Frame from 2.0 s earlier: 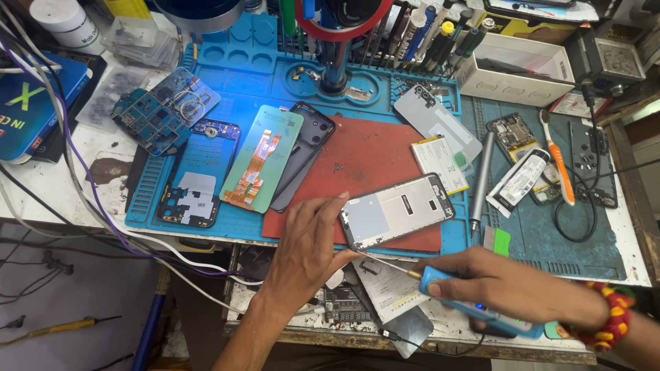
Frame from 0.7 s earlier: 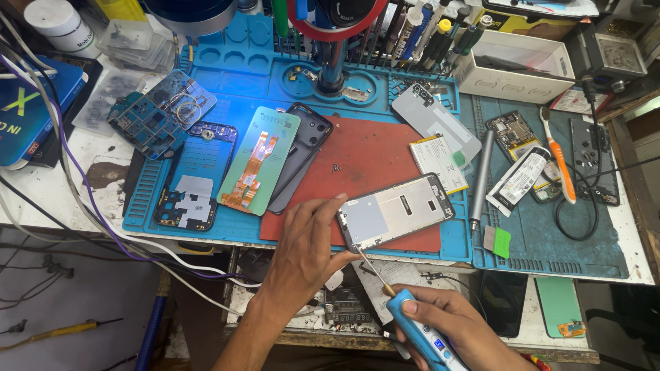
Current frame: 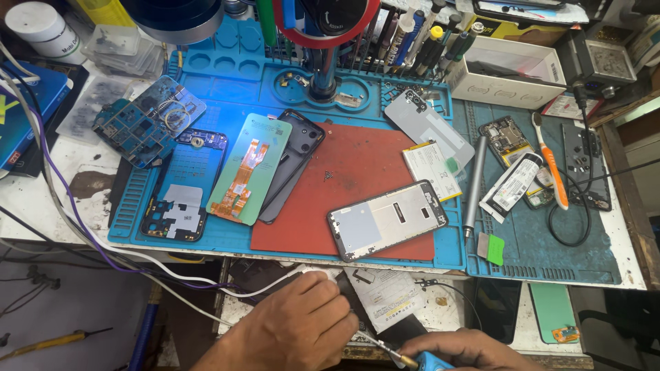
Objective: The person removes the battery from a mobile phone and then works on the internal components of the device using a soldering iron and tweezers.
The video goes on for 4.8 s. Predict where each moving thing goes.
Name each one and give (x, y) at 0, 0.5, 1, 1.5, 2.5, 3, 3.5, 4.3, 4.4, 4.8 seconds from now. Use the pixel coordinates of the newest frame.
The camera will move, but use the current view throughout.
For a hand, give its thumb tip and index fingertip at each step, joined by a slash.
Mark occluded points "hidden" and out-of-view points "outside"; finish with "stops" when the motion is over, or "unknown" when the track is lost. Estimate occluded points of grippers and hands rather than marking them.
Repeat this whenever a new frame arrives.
blue electric tool with thin metal tip: (433, 363) (456, 289) (392, 224) (372, 201) (406, 198) (430, 192) (437, 186) (405, 182) (412, 182) (461, 180)
left hand: (342, 334)/(342, 320) (280, 284)/(284, 268) (363, 278)/(315, 201) (363, 263)/(311, 197) (362, 264)/(322, 202) (360, 263)/(322, 203) (359, 263)/(323, 205) (358, 263)/(325, 207) (358, 263)/(325, 206) (358, 260)/(321, 197)
right hand: (434, 369)/(403, 351) (445, 308)/(440, 261) (408, 247)/(400, 201) (401, 245)/(395, 202) (437, 241)/(423, 190) (451, 232)/(440, 187) (457, 226)/(441, 181) (430, 227)/(409, 184) (436, 227)/(414, 183) (464, 230)/(456, 183)

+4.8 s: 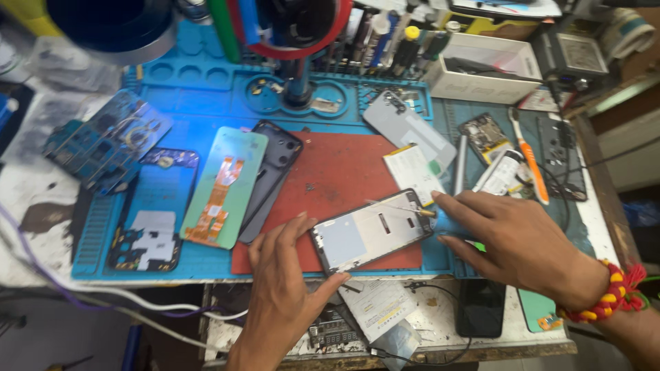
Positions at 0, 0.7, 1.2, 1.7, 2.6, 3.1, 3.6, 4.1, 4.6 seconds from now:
blue electric tool with thin metal tip: (450, 223) (553, 211) (577, 224) (554, 216) stops
phone chassis with silver plate and black rim: (371, 231) (365, 235) (393, 231) (373, 236) stops
left hand: (344, 278)/(299, 217) (338, 282)/(307, 211) (344, 257)/(323, 200) (361, 283)/(340, 205) (355, 276)/(335, 204) (355, 278)/(335, 204) (355, 278)/(332, 203) (352, 282)/(331, 201) (351, 280)/(326, 199)
right hand: (450, 239)/(439, 191) (529, 210)/(565, 191) (536, 237)/(577, 214) (451, 204)/(458, 190) (362, 36)/(363, 26) (344, 14)/outside (355, 27)/(357, 37) (359, 29)/(361, 42) (398, 117)/(400, 119)

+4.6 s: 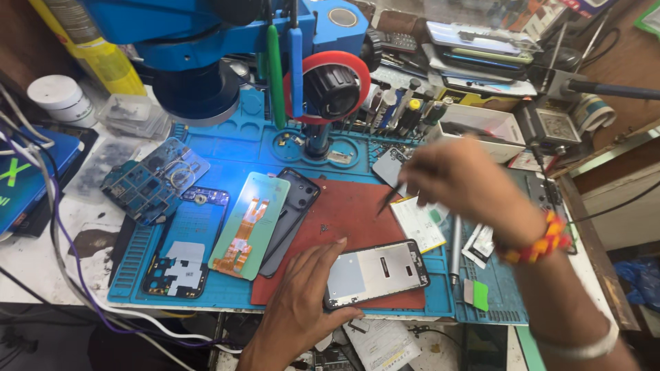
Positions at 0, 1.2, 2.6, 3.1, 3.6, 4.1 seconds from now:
thin black tweezers: (392, 196) (374, 314) (371, 310) (375, 311) (368, 314) (368, 315)
left hand: (359, 317)/(340, 240) (356, 330)/(315, 251) (358, 323)/(315, 256) (352, 323)/(320, 267) (356, 324)/(313, 254) (357, 327)/(313, 253)
right hand: (404, 174)/(406, 176) (341, 290)/(346, 284) (335, 291)/(342, 285) (343, 285)/(348, 284) (337, 293)/(344, 289) (336, 293)/(342, 287)

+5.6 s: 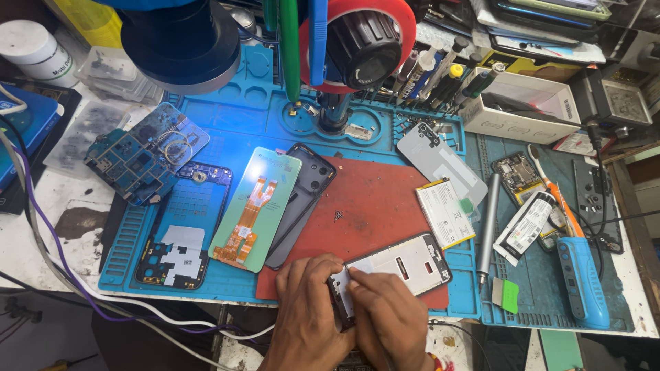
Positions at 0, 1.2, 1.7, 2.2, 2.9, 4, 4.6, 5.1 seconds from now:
thin black tweezers: (379, 335) (417, 311) (381, 325) (412, 311) (400, 284) (416, 308) (422, 301) (449, 299)
left hand: (359, 306)/(336, 261) (366, 326)/(337, 265) (359, 309)/(335, 262) (364, 319)/(334, 264) (367, 317)/(336, 262) (378, 319)/(352, 242) (376, 318)/(353, 246) (374, 320)/(353, 249)
right hand: (357, 290)/(359, 285) (380, 276)/(384, 274) (345, 291)/(351, 288) (374, 276)/(379, 274) (360, 272)/(362, 266) (377, 276)/(384, 266) (381, 268)/(391, 263) (402, 257)/(409, 255)

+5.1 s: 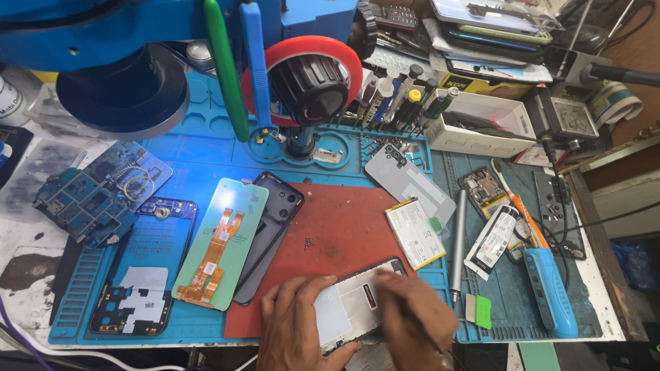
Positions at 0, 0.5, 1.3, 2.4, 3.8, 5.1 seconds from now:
thin black tweezers: (421, 326) (428, 314) (438, 295) (406, 297) (380, 336) (404, 328)
left hand: (351, 351)/(324, 280) (352, 347)/(324, 279) (350, 350)/(325, 283) (350, 348)/(324, 281) (349, 357)/(306, 280) (341, 352)/(308, 291)
right hand: (374, 285)/(380, 283) (369, 290)/(372, 287) (400, 276)/(404, 270) (363, 286)/(365, 278) (339, 309)/(346, 302) (357, 292)/(364, 294)

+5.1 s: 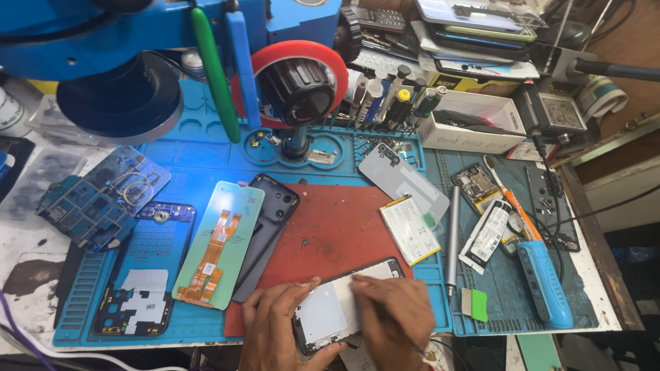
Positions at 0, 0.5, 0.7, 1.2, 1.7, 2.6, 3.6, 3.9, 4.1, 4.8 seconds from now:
phone chassis with silver plate and black rim: (349, 306) (351, 304) (351, 305) (351, 304) (350, 307) (352, 302) (329, 305) (325, 310) stops
thin black tweezers: (397, 321) (393, 314) (393, 310) (378, 274) (393, 276) (481, 329) (424, 351) (425, 368) (424, 367) (417, 357)
left hand: (338, 347)/(304, 288) (339, 347)/(306, 284) (340, 349)/(306, 287) (340, 350)/(306, 286) (339, 350)/(306, 286) outside (381, 335)/(355, 268) (383, 325)/(357, 261) stops
right hand: (352, 288)/(358, 289) (351, 286)/(359, 288) (362, 283)/(369, 283) (336, 282)/(344, 278) (354, 273)/(360, 273) (435, 323)/(440, 314) (402, 325)/(408, 317) (395, 328)/(401, 327) (396, 329)/(401, 327) (392, 314)/(399, 315)

